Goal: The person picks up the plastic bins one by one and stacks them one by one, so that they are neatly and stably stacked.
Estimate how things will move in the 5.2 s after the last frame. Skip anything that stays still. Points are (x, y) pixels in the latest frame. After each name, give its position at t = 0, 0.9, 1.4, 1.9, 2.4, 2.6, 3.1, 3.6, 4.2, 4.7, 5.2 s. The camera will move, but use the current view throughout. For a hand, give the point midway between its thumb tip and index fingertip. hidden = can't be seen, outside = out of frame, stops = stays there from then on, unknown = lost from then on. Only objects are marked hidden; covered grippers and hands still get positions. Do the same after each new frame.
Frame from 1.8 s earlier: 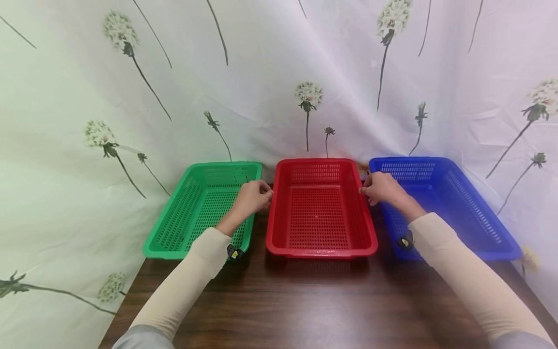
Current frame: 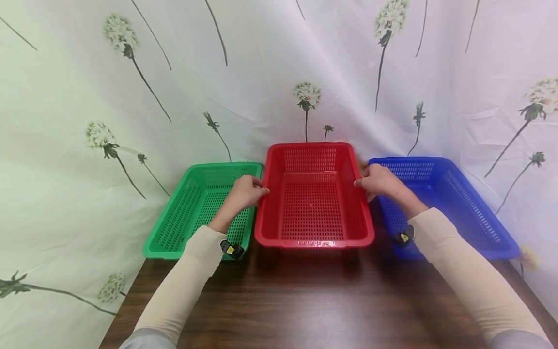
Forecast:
red plastic basket: (313, 196) (283, 182) (256, 182) (229, 185) (209, 187) (204, 188) (202, 198) (208, 207) (211, 212) (211, 212) (221, 214)
green plastic basket: (209, 211) (209, 211) (209, 211) (209, 211) (209, 211) (209, 211) (209, 211) (209, 211) (209, 211) (211, 215) (220, 217)
left hand: (255, 187) (223, 172) (197, 172) (169, 176) (149, 181) (144, 182) (142, 192) (150, 200) (155, 209) (155, 211) (166, 213)
right hand: (347, 186) (321, 175) (296, 170) (268, 173) (245, 175) (240, 177) (236, 187) (239, 199) (241, 202) (240, 201) (252, 198)

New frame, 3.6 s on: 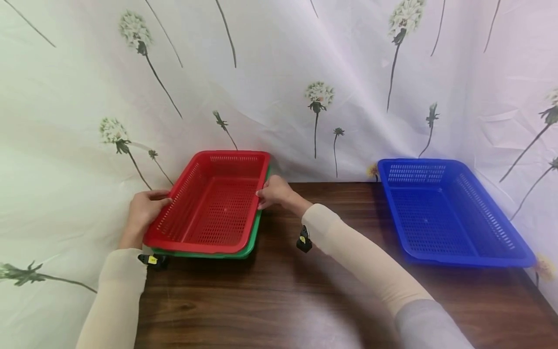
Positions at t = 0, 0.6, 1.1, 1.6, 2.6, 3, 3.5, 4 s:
red plastic basket: (216, 204) (218, 209) (218, 209) (229, 211) (271, 211) (292, 211) (312, 210) (318, 210)
green plastic basket: (220, 211) (220, 211) (219, 213) (229, 214) (271, 215) (291, 214) (311, 214) (317, 214)
left hand: (159, 196) (165, 204) (164, 206) (175, 209) (216, 210) (236, 210) (254, 209) (259, 208)
right hand: (247, 197) (248, 200) (247, 199) (260, 197) (304, 199) (324, 199) (343, 198) (349, 198)

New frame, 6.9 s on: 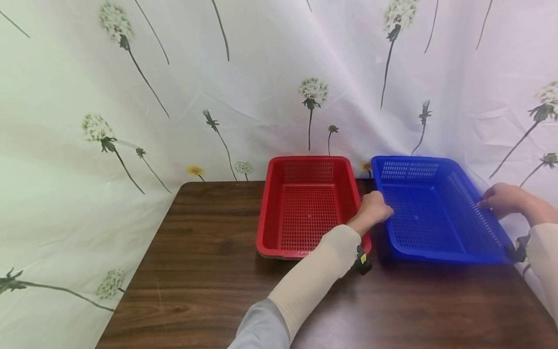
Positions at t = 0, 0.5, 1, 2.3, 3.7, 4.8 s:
blue plastic basket: (438, 208) (434, 204) (430, 193) (388, 167) (323, 178) hidden
left hand: (374, 210) (372, 204) (367, 184) (319, 156) (256, 168) unknown

